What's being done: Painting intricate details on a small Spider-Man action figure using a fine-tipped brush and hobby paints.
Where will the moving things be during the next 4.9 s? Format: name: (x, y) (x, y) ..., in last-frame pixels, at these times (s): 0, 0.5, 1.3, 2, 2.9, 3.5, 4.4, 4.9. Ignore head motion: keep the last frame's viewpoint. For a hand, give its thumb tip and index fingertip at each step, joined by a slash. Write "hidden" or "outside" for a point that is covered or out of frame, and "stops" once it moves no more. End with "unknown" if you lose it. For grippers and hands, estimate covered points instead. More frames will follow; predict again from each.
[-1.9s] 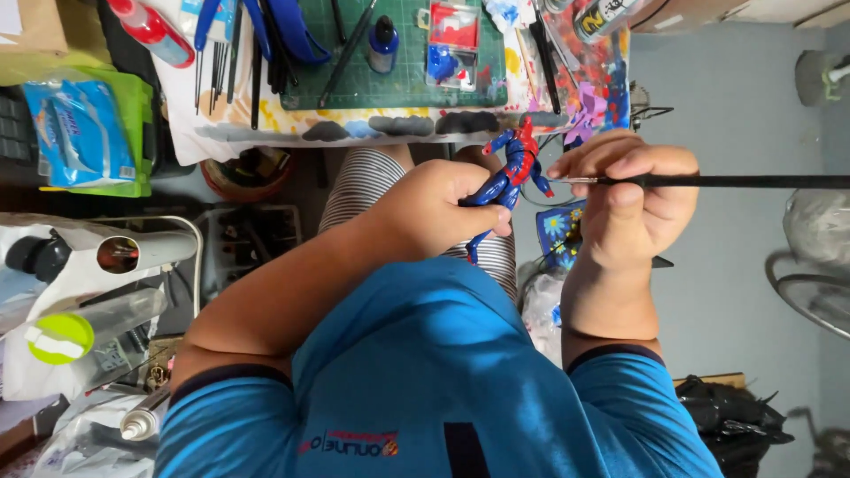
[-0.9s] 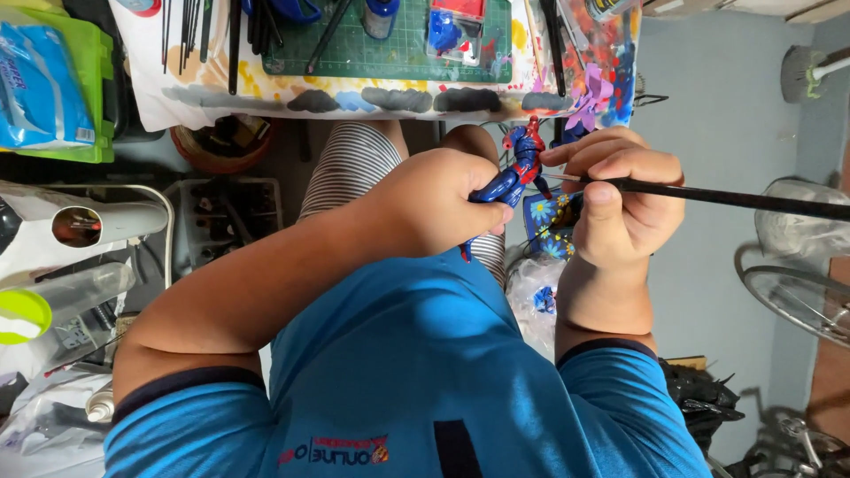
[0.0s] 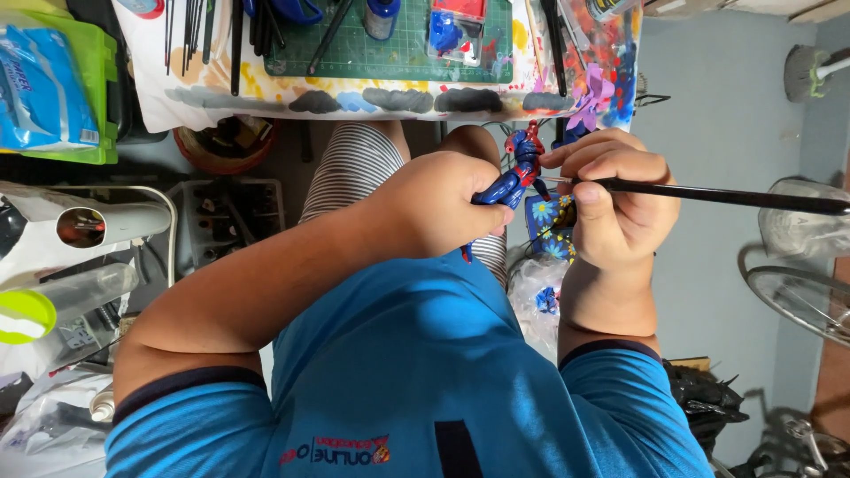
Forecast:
red and blue Spider-Man action figure: (519, 173) (520, 174) (521, 174) (522, 175) (522, 176) (522, 177) (530, 136) (533, 111)
black-handled fine paintbrush: (696, 193) (693, 198) (693, 198) (696, 194) (690, 202) (693, 199) (764, 262) (723, 249)
left hand: (509, 215)/(469, 221) (511, 208)/(493, 197) (511, 208)/(494, 195) (511, 210)/(494, 195) (510, 211)/(494, 194) (511, 212)/(493, 198) (519, 177)/(538, 169) (553, 151)/(555, 126)
right hand: (582, 182)/(588, 176) (578, 181)/(578, 176) (577, 182)/(579, 176) (583, 182)/(583, 176) (576, 182)/(578, 176) (585, 182)/(585, 176) (721, 229)/(730, 218) (712, 214)/(705, 179)

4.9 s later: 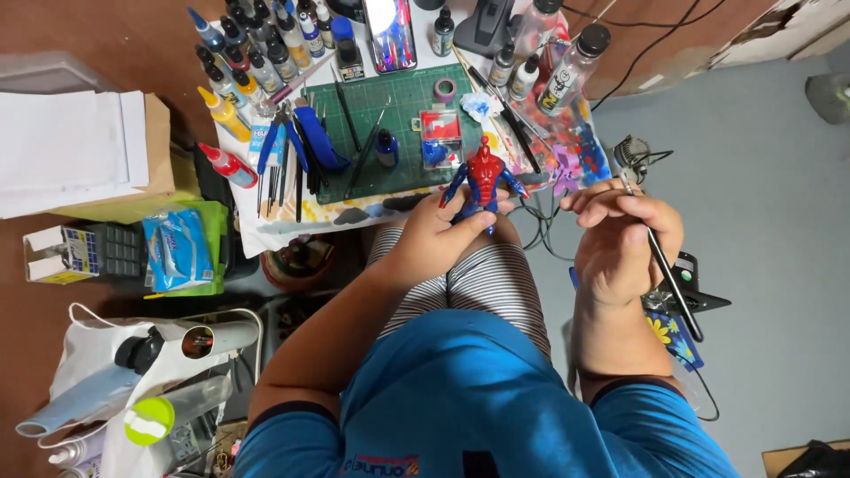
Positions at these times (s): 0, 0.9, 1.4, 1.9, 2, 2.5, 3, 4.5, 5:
black-handled fine paintbrush: (659, 255) (548, 290) (531, 294) (531, 288) stops
left hand: (505, 211)/(506, 195) (517, 204)/(512, 194) (523, 204)/(524, 196) (518, 204)/(519, 192) (518, 203)/(519, 193) (519, 201)/(521, 191) (519, 201)/(521, 187) (521, 198)/(523, 191) (520, 198)/(520, 195)
right hand: (639, 230)/(622, 206) (521, 272)/(534, 265) (505, 273)/(517, 267) (504, 265)/(514, 257) stops

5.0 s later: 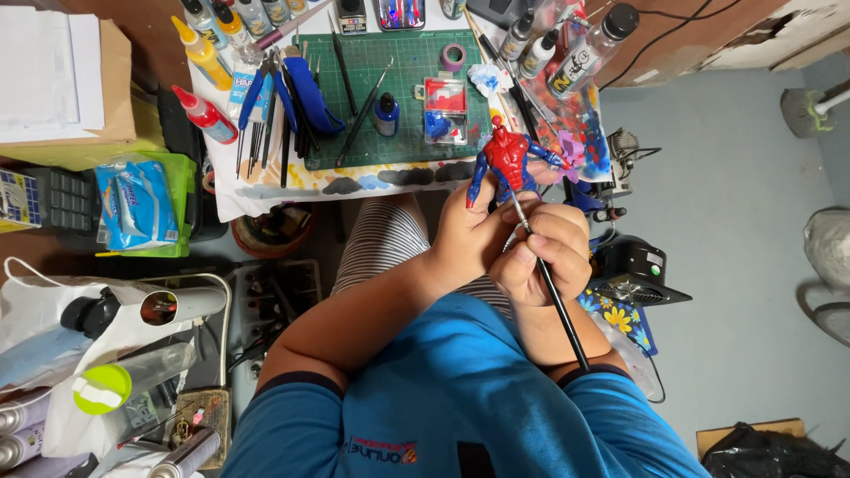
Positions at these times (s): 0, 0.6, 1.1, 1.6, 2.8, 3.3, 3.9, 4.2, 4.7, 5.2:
black-handled fine paintbrush: (546, 275) (547, 275) (556, 277) (571, 275) stops
right hand: (521, 250)/(531, 242) (525, 248)/(536, 244) (534, 257)/(544, 249) (555, 252)/(559, 247) (551, 248)/(556, 245) stops

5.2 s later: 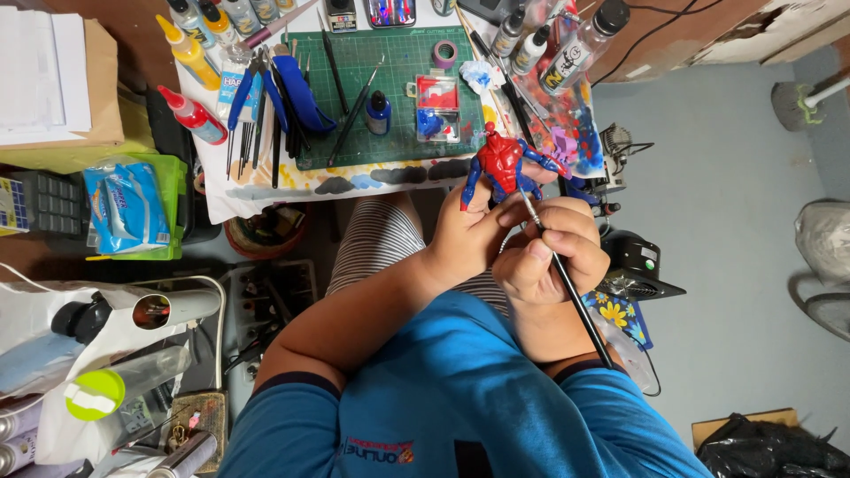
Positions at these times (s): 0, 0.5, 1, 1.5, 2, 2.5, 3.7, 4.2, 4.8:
black-handled fine paintbrush: (562, 271) (561, 271) (562, 271) (562, 271) (563, 272) (564, 272) (567, 273) (568, 273) (580, 277)
right hand: (542, 242)/(547, 240) (542, 242)/(547, 239) (542, 242)/(547, 240) (543, 240)/(548, 238) (543, 242)/(548, 240) (543, 241)/(547, 240) (546, 241)/(551, 241) (548, 242)/(553, 241) (564, 254)/(570, 250)

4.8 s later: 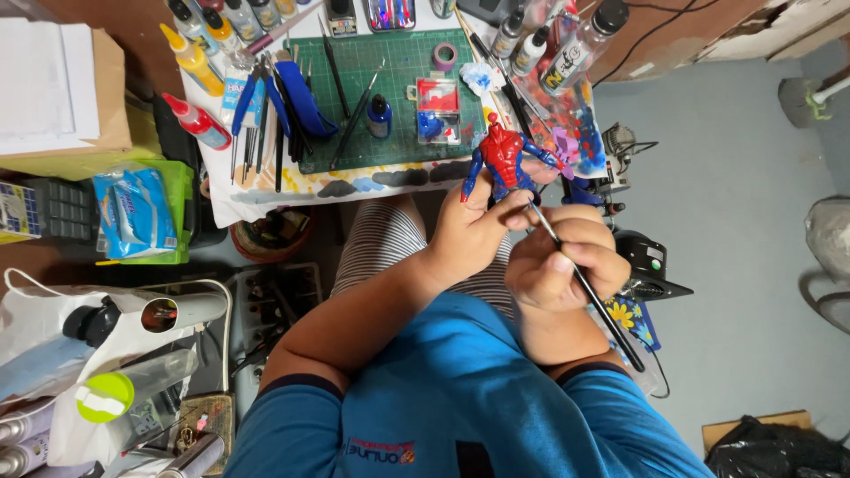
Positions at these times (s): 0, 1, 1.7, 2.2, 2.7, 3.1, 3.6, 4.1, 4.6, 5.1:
red and blue Spider-Man action figure: (503, 161) (470, 120) (458, 97) (373, 159) (366, 164) (366, 164) (426, 140) (484, 123) stops
black-handled fine paintbrush: (580, 278) (632, 263) (640, 257) (558, 135) (491, 98) (481, 104) (554, 197) (552, 229) (547, 235) (543, 233)
left hand: (528, 186)/(539, 166) (481, 150)/(463, 138) (480, 138)/(465, 129) (403, 188)/(406, 171) (387, 192)/(392, 178) (388, 187)/(385, 182) (444, 168)/(443, 159) (511, 160)/(480, 162) (518, 167)/(482, 164) (518, 168)/(482, 172)
right hand: (564, 255)/(570, 251) (618, 234)/(618, 231) (625, 221)/(630, 222) (529, 126)/(530, 120) (456, 102)/(460, 99) (451, 107)/(454, 104) (530, 189)/(544, 177) (528, 203)/(536, 201) (513, 193)/(522, 191) (502, 185)/(511, 185)

